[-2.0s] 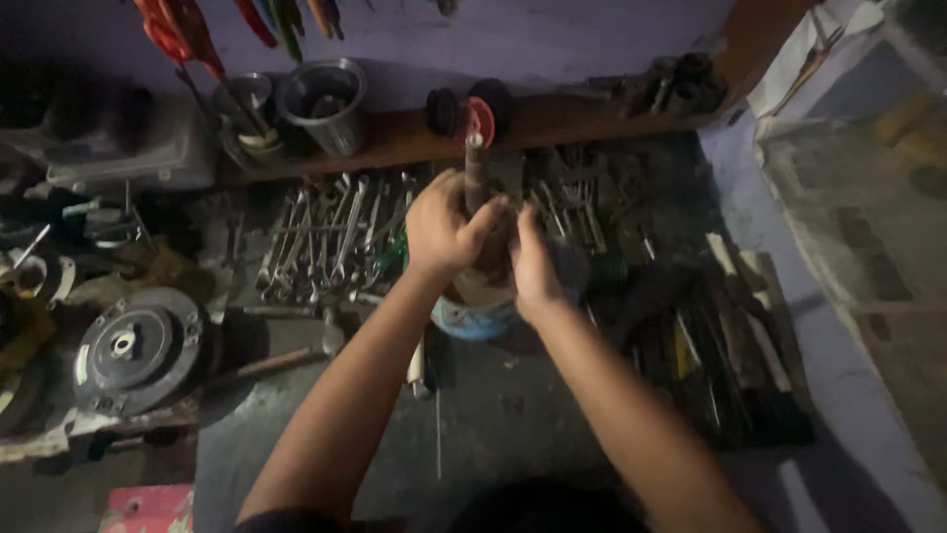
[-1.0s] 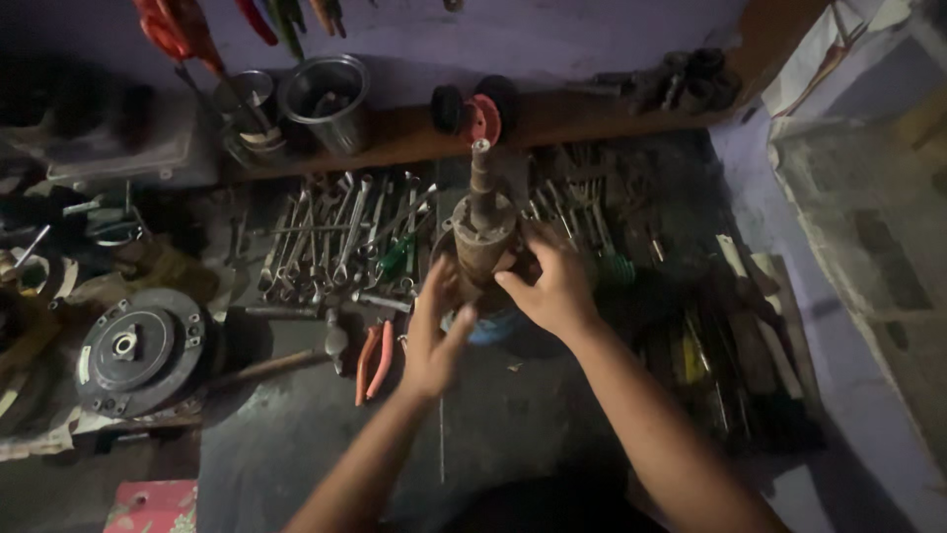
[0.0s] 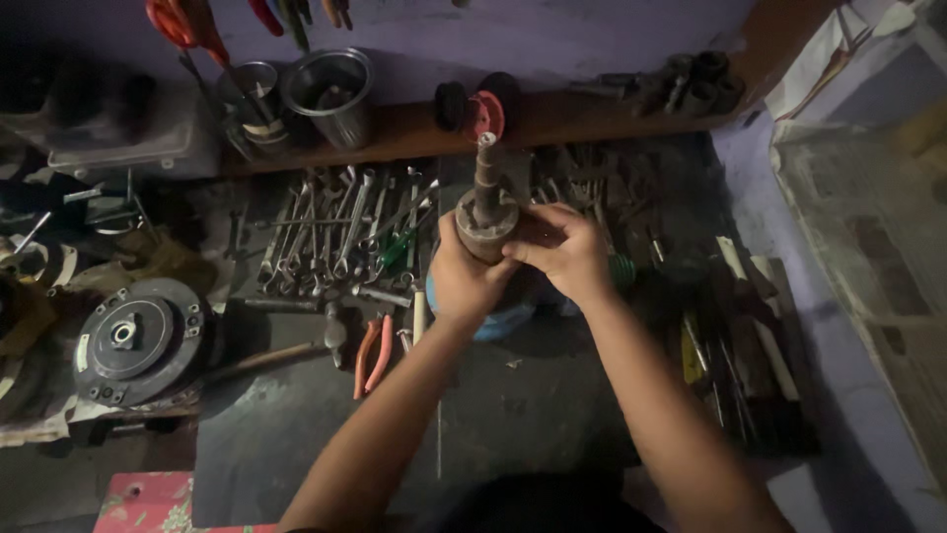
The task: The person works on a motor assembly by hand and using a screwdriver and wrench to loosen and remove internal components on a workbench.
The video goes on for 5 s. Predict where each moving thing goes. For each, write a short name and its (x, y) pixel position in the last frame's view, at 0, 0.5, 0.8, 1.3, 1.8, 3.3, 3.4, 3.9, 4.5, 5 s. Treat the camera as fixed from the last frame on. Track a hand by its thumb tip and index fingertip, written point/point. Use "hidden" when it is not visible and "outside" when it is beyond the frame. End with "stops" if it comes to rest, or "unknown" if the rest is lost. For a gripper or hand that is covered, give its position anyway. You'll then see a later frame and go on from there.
left hand: (520, 254)/(468, 212) (507, 268)/(480, 218) (498, 269)/(477, 214) (502, 269)/(475, 212) (512, 274)/(468, 228) (498, 274)/(495, 208) (496, 274)/(495, 209) (529, 215)/(517, 168) (521, 173)/(506, 186) (534, 184)/(511, 185)
right hand: (506, 246)/(517, 206) (528, 245)/(523, 237) (518, 245)/(523, 232) (523, 243)/(524, 229) (521, 234)/(520, 219) (522, 244)/(521, 231) (526, 240)/(523, 229) (527, 253)/(521, 244) (530, 239)/(521, 227) (532, 230)/(528, 223)

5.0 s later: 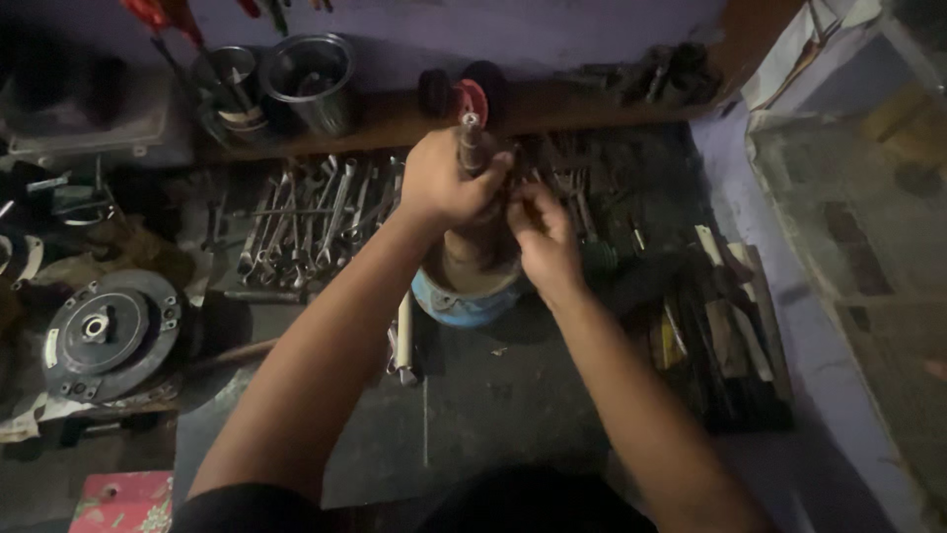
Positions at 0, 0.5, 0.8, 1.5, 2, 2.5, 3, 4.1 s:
left hand: (510, 158)/(488, 161) (511, 150)/(485, 159) (511, 150)/(484, 161) (507, 151)/(474, 162) (505, 157)/(480, 159) (388, 305)/(366, 274) (392, 278)/(376, 259) (399, 248)/(374, 262)
right hand: (511, 208)/(507, 201) (513, 219)/(512, 212) (504, 233)/(511, 207) (588, 236)/(583, 230) (583, 234)/(583, 232) stops

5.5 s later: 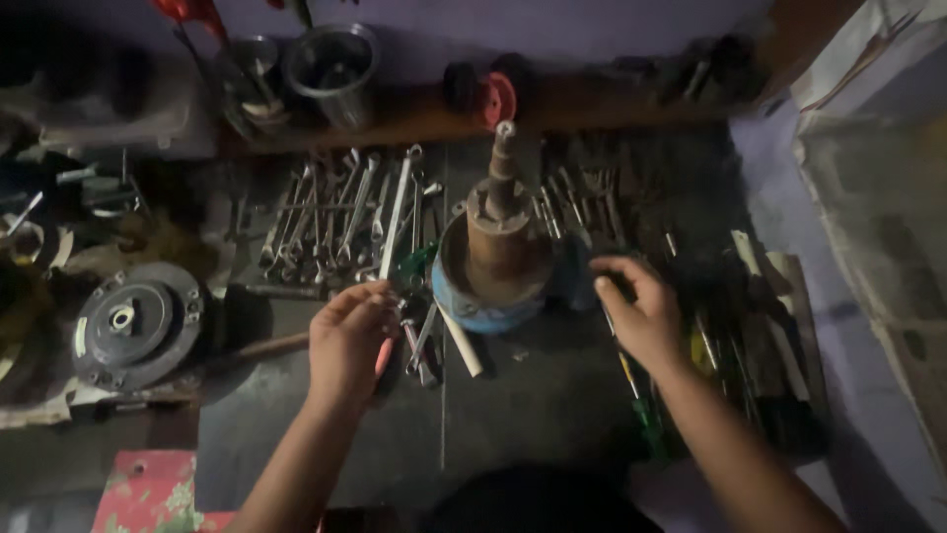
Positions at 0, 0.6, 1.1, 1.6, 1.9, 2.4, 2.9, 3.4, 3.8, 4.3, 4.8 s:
long silver wrench: (394, 237) (591, 316) (597, 346) (582, 370) (581, 374) (601, 347) (628, 362) (624, 358) (628, 326) (604, 363) (593, 370)
left hand: (377, 304)/(386, 292) (587, 405)/(584, 351) (548, 144)/(531, 175) (545, 149)/(530, 177) (547, 147)/(527, 183) (544, 152)/(519, 187) stops
right hand: (599, 282)/(598, 263) (599, 328)/(570, 321) (590, 340)/(581, 332) (564, 344)/(561, 348) (563, 347)/(559, 352) (581, 332)/(574, 345) (624, 339)/(596, 329) (617, 348)/(599, 312) (616, 358)/(607, 358) (600, 354)/(613, 388) (582, 352)/(595, 390)

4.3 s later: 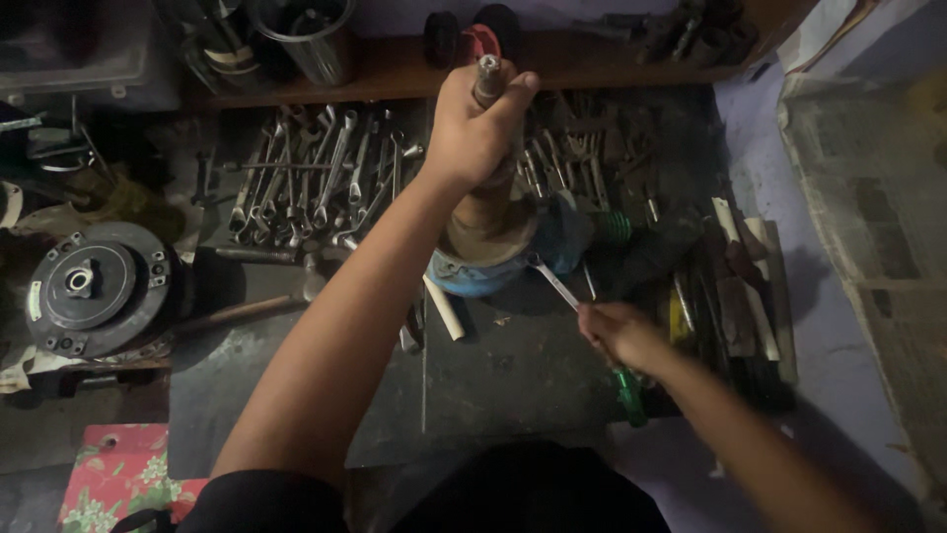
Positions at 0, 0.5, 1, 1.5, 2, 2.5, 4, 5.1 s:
long silver wrench: (583, 312) (572, 319) (585, 305) (595, 272) (594, 270) (594, 269) (572, 313) (597, 268)
left hand: (533, 78)/(506, 114) (531, 78)/(504, 116) (527, 94)/(505, 95) (519, 141)/(510, 133) (515, 153)/(514, 148) (510, 163)/(519, 156) (509, 163)/(516, 152) (516, 163)/(508, 141)
right hand: (580, 303)/(591, 338) (562, 302)/(574, 339) (573, 294)/(587, 323) (583, 270)/(593, 272) (586, 272)/(599, 272) (586, 270)/(608, 277) (564, 305)/(570, 334) (580, 266)/(595, 272)

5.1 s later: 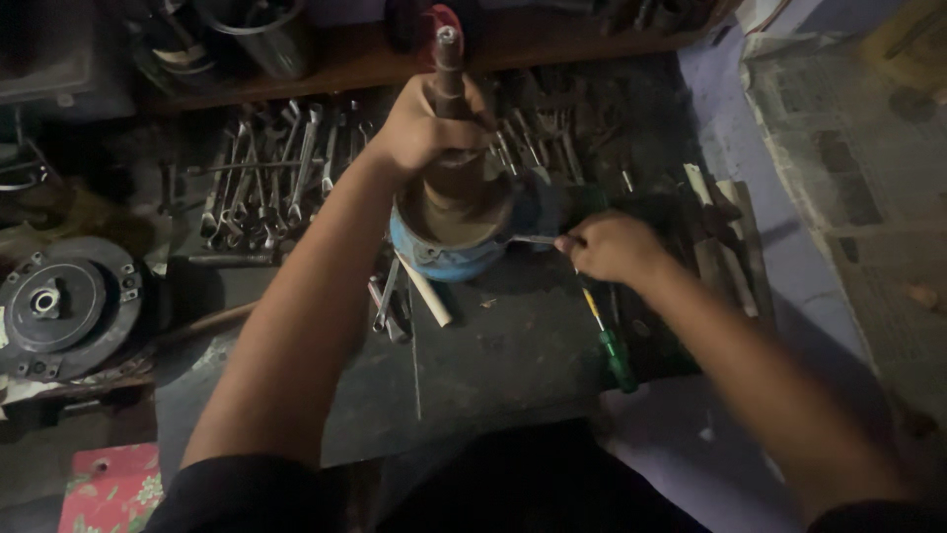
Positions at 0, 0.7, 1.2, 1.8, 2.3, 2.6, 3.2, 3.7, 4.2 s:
left hand: (482, 143)/(472, 122) (479, 142)/(476, 124) (476, 144)/(470, 122) (482, 147)/(471, 120) (497, 199)/(425, 131) (481, 208)/(425, 142) (480, 228)/(428, 149) (477, 225)/(435, 147) (477, 227)/(442, 153)
right hand: (559, 243)/(574, 248) (554, 245)/(573, 239) (597, 255)/(599, 247) (683, 214)/(657, 226) (684, 234)/(645, 241) (662, 217)/(644, 239) (665, 219)/(644, 241) (656, 207)/(646, 235) (653, 203)/(647, 227)

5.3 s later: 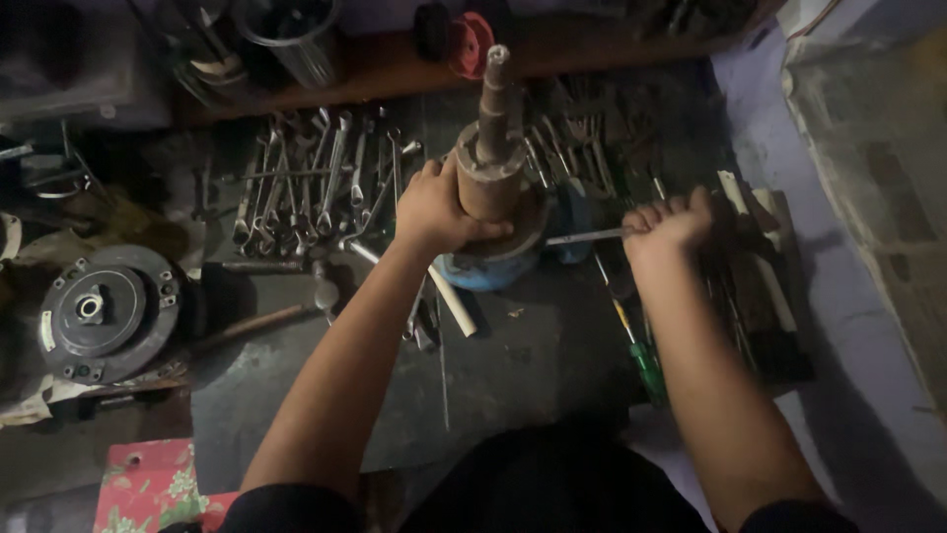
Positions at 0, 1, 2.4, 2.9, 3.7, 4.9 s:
long silver wrench: (616, 232) (613, 255) stops
small hammer with white handle: (445, 292) (445, 292) (445, 292) (449, 298) (401, 310) (532, 297)
left hand: (506, 235)/(460, 148) (507, 233)/(469, 161) (415, 234)/(410, 223) (474, 310)/(428, 268) (412, 347)/(410, 307) (532, 314)/(519, 330)
right hand: (704, 189)/(680, 218) (706, 221)/(678, 252) (680, 209)/(675, 243) (682, 215)/(676, 248) stops

